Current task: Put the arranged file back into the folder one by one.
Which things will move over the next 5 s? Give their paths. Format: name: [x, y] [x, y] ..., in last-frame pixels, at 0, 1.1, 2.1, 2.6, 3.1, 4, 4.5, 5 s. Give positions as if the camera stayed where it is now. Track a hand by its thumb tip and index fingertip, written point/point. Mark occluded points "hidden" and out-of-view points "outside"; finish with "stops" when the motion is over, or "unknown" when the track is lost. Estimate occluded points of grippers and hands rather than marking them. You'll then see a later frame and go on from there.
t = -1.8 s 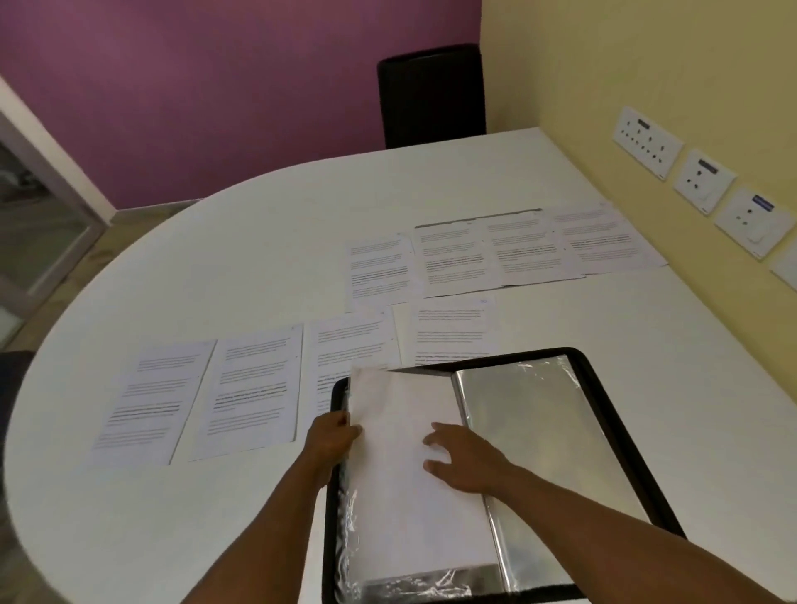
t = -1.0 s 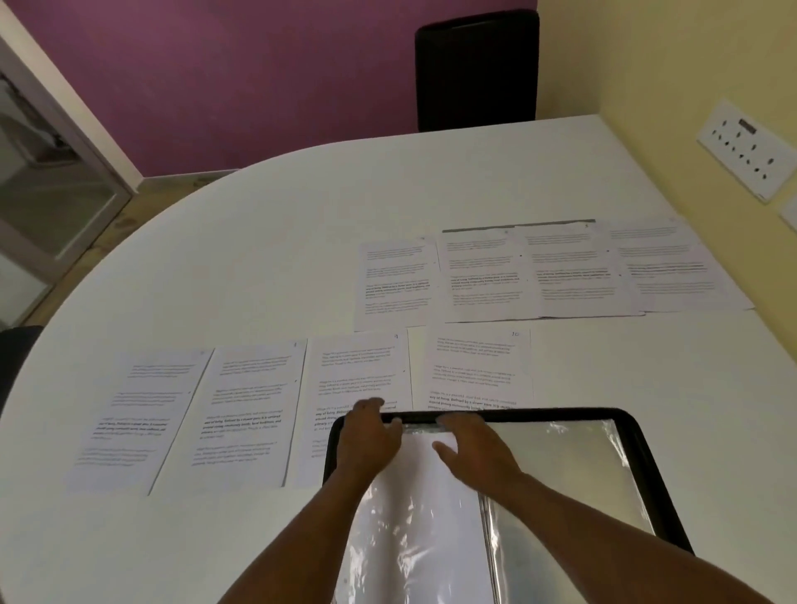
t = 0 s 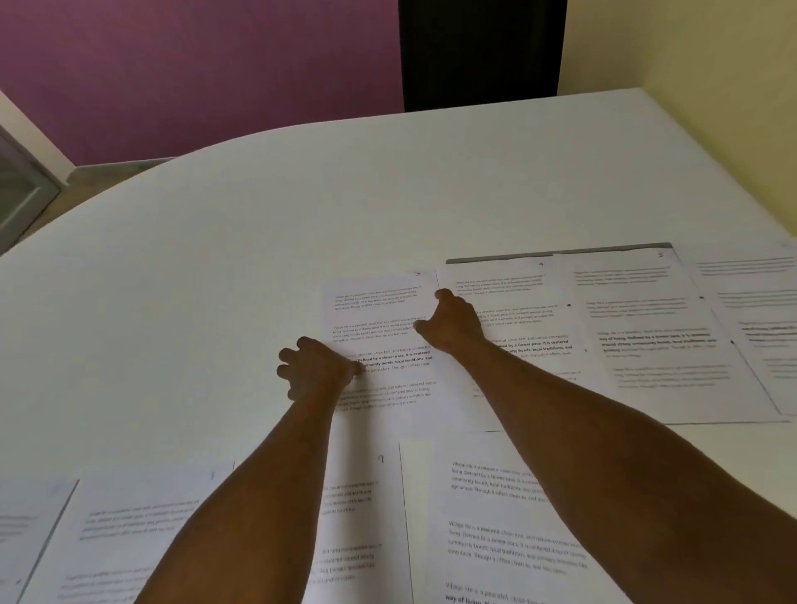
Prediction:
printed sheet numbered 3: [384, 351] [487, 519] outside outside outside [684, 422] [674, 469] [662, 449]
left hand: [369, 366]/[308, 353] [368, 542]/[361, 522] outside outside outside outside outside outside
right hand: [417, 322]/[441, 295] [625, 473]/[619, 470] outside outside outside [759, 479]/[738, 455] [756, 521]/[745, 495] [729, 507]/[725, 487]

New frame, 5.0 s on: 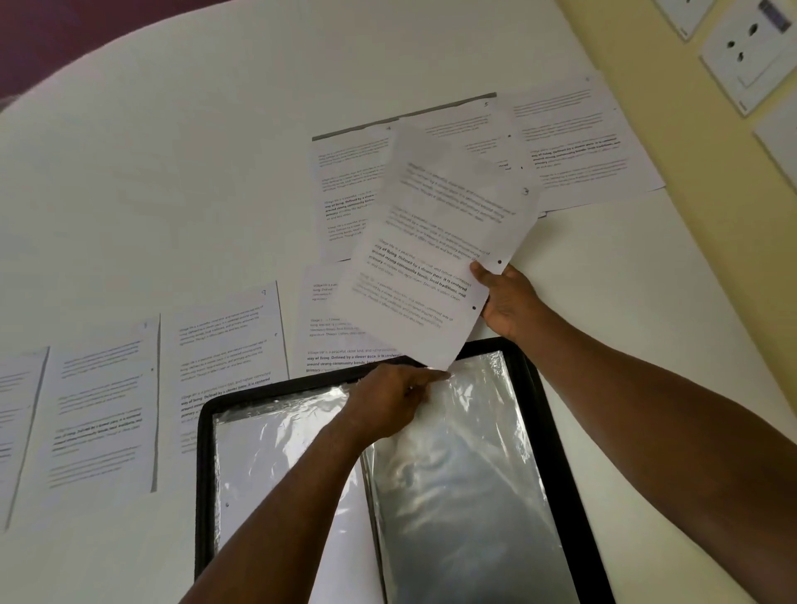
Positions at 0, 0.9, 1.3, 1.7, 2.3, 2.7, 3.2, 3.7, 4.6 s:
printed sheet numbered 3: [436, 243] [435, 280] [418, 296] [406, 308] [426, 358] [440, 397] [456, 463] [459, 505] [450, 510]
clear plastic sleeve: [466, 486] [463, 488] [466, 492] [465, 497] [465, 498] [463, 497] [464, 495] [467, 493] [455, 503]
left hand: [417, 387]/[447, 371] [386, 392]/[398, 383] [384, 383]/[395, 370] [382, 380]/[396, 365] [385, 376]/[399, 371] [382, 378]/[398, 377] [379, 380]/[397, 378] [381, 380]/[396, 376] [357, 503]/[357, 480]
right hand: [467, 268]/[470, 257] [473, 271]/[471, 262] [457, 281]/[452, 271] [445, 291]/[437, 282] [468, 332]/[463, 327] [456, 329]/[455, 323] [441, 342]/[438, 340] [454, 381]/[468, 384] [448, 501]/[434, 493]

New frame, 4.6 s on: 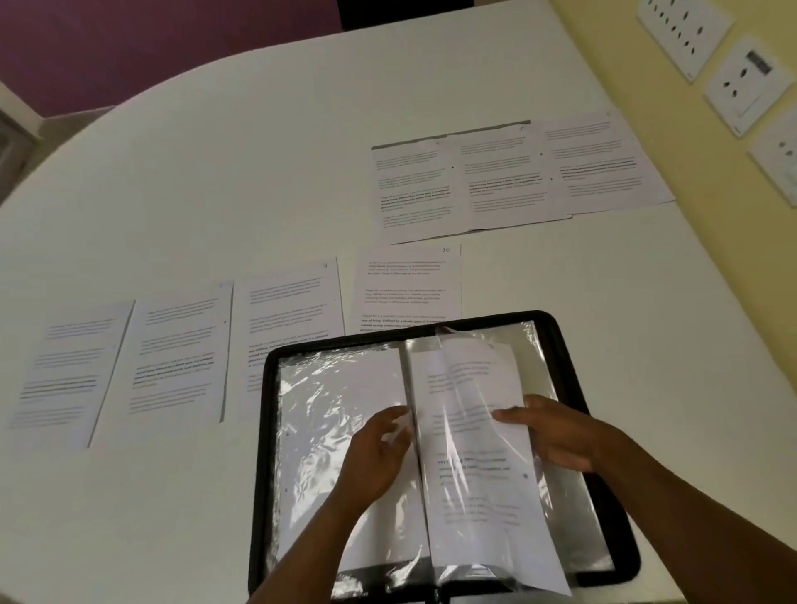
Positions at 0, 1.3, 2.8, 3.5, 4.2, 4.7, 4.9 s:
printed sheet numbered 3: [479, 463] [326, 436] stops
printed sheet numbered 4: [416, 191] [416, 191] [410, 186] [394, 189] [511, 274] [560, 271] [590, 259]
clear plastic sleeve: [482, 463] [335, 430] stops
left hand: [409, 426]/[410, 407] [330, 423]/[323, 406] [399, 211]/[376, 209] [349, 215]/[348, 224] [424, 461]/[418, 422] [430, 418]/[419, 388] [444, 377]/[435, 342]
right hand: [492, 417]/[477, 419] [342, 436]/[354, 404] [425, 234]/[437, 225] [449, 202]/[454, 213] [572, 270]/[570, 282] [626, 272]/[626, 282] [660, 265]/[657, 274]

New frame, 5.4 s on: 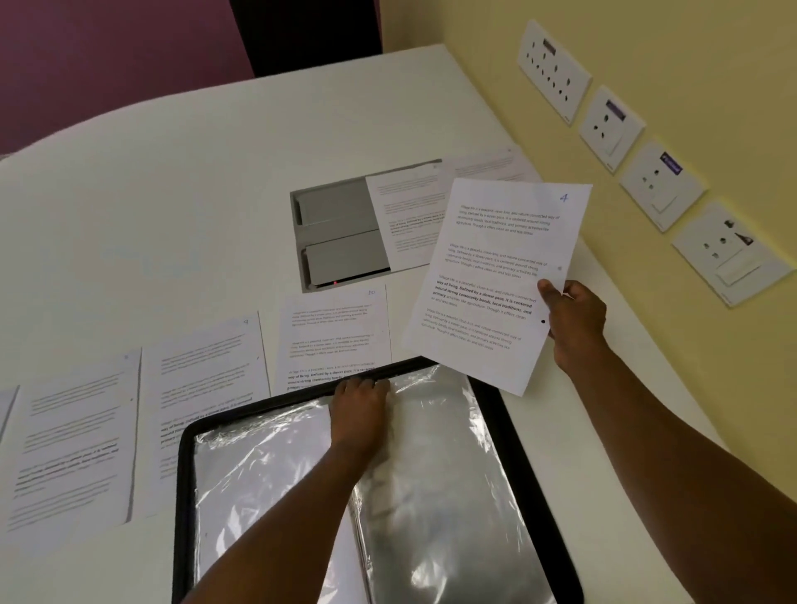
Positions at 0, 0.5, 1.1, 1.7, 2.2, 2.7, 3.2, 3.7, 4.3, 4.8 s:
printed sheet numbered 4: [496, 281] [487, 265] [455, 244] [436, 235] [398, 251] [385, 297] [382, 302] [380, 325] [385, 339] [386, 353]
clear plastic sleeve: [446, 492] [445, 503] [449, 508] [452, 509] [454, 512] [453, 519] [453, 525] stops
left hand: [371, 419]/[382, 403] [400, 389]/[399, 374] [395, 377]/[399, 375] [391, 375]/[393, 377] [396, 375]/[399, 375] [391, 379]/[392, 368] [360, 387]/[369, 385] [361, 386]/[367, 382] [412, 385]/[415, 387] [410, 376]/[412, 377]
right hand: [542, 283]/[542, 287] [527, 270]/[528, 273] [492, 248]/[493, 252] [472, 243]/[473, 243] [436, 269]/[436, 264] [428, 293]/[427, 286] [425, 291]/[424, 285] [421, 309]/[416, 305] [420, 327]/[413, 322] [421, 340]/[416, 335]

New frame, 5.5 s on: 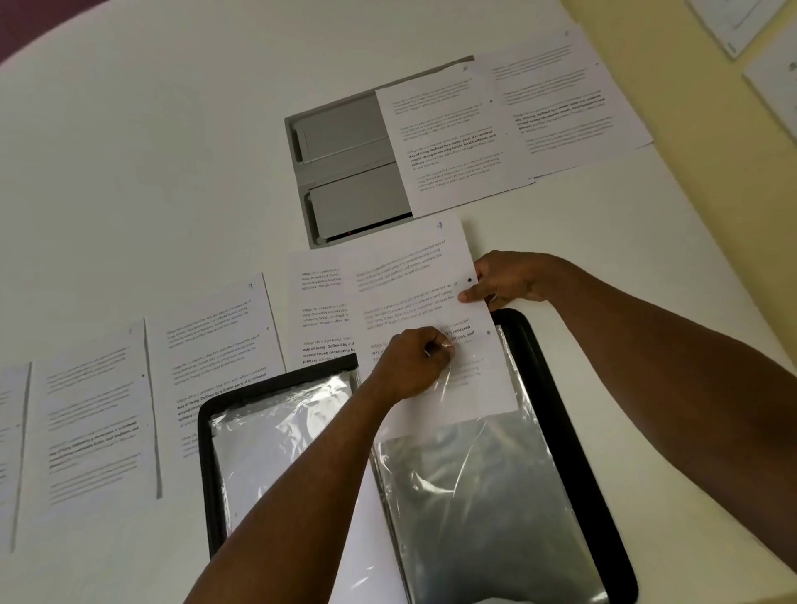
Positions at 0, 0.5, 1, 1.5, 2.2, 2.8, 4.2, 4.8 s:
printed sheet numbered 4: [421, 324] [424, 339] [448, 386] [468, 445] [475, 482] [478, 489] [310, 528] [315, 527]
clear plastic sleeve: [481, 471] [480, 468] [482, 467] [480, 469] [477, 478] [482, 489] [307, 537] [313, 531]
left hand: [450, 345]/[451, 351] [471, 340]/[474, 346] [468, 333]/[473, 340] [467, 344]/[457, 335] [412, 357]/[414, 337] [398, 385]/[408, 378] [222, 529]/[205, 497] [280, 550]/[246, 485]
right hand: [460, 303]/[453, 294] [443, 295]/[443, 294] [448, 297]/[450, 296] [454, 333]/[461, 328] [435, 328]/[453, 339] [491, 396]/[514, 357] [335, 536]/[327, 480] [392, 515]/[392, 456]

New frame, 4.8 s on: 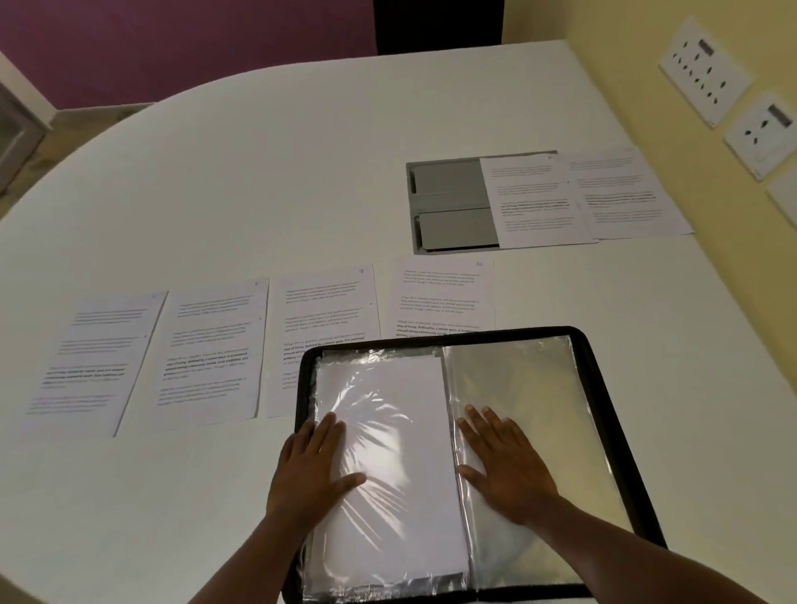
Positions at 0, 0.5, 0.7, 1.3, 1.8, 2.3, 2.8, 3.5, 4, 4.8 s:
printed sheet numbered 5: [533, 201] [533, 201] [533, 201] [533, 201] [533, 201] [534, 196] [541, 182] [566, 286] [615, 309] [615, 294]
left hand: [364, 472]/[337, 418] [365, 458]/[338, 424] [402, 434]/[373, 398] [500, 311]/[478, 290] [533, 219]/[501, 214] [524, 215]/[500, 212] [508, 196]/[516, 192] [486, 378]/[479, 375] [471, 362]/[474, 342] [479, 345]/[478, 343]
right hand: [462, 465]/[466, 419] [486, 452]/[492, 411] [487, 423]/[493, 386] [547, 296]/[555, 284] [572, 228]/[589, 221] [551, 235]/[560, 222] [572, 220]/[582, 217] [621, 278]/[617, 276] [675, 305]/[672, 301] [673, 294]/[671, 292]

